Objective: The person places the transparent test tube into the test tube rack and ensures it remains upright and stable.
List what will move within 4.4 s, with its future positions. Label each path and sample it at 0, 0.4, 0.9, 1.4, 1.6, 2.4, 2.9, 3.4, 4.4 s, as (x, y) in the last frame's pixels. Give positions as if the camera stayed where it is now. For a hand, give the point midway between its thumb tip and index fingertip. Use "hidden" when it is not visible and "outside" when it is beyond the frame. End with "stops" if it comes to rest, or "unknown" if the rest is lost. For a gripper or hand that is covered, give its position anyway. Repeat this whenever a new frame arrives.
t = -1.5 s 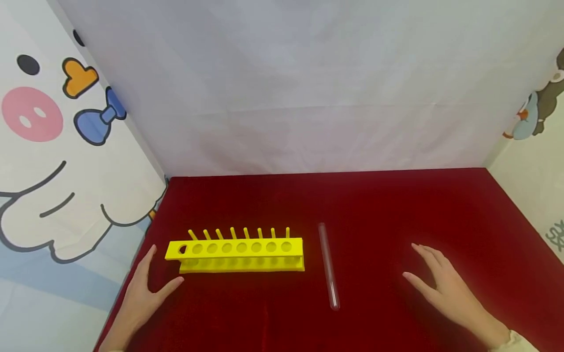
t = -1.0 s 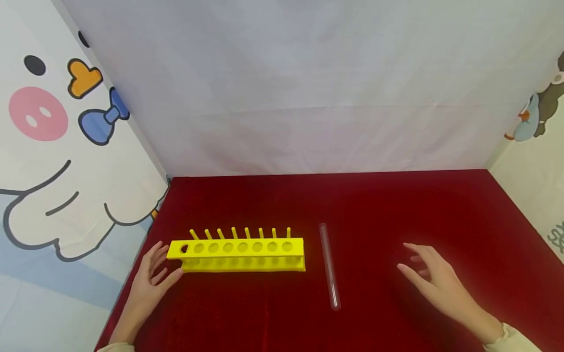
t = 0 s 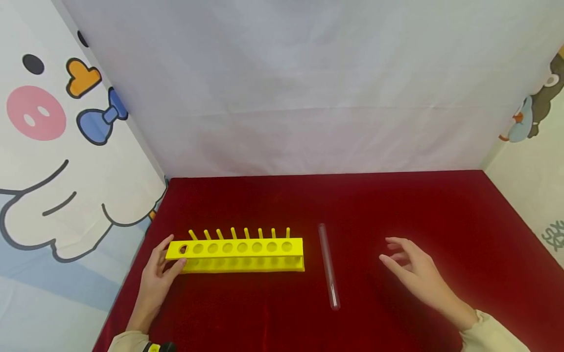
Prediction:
right hand: (373, 245) (360, 245) (352, 245) (341, 246) (337, 245) (327, 244) (320, 245) (318, 245) (323, 241)

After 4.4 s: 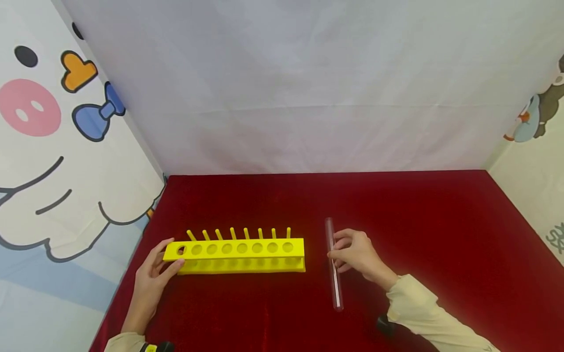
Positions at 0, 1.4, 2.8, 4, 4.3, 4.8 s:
transparent test tube: (334, 264) (335, 261) (335, 257) (335, 251) (334, 250) (334, 247)

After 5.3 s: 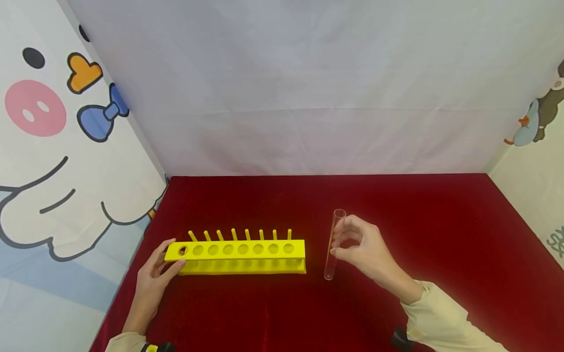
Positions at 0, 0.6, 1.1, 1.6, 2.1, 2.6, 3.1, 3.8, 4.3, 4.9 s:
transparent test tube: (334, 245) (331, 244) (330, 243) (329, 241) (326, 238) (325, 236) (321, 231) (316, 226) (307, 222) (299, 218)
right hand: (326, 238) (324, 238) (323, 238) (322, 237) (319, 234) (317, 232) (314, 227) (309, 223) (301, 218) (293, 213)

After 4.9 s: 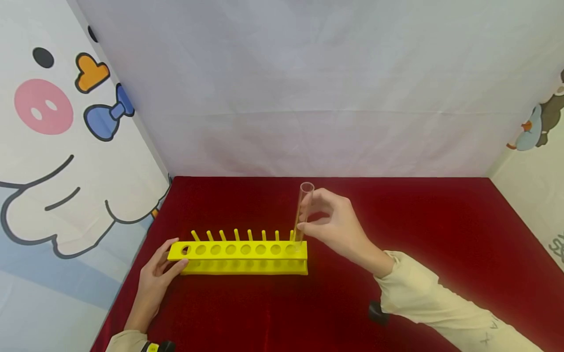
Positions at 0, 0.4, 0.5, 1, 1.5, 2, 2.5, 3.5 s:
transparent test tube: (301, 219) (296, 221) (295, 222) (291, 231) (290, 236) (292, 235) (292, 238) hidden
right hand: (296, 214) (291, 217) (289, 218) (285, 227) (285, 231) stops

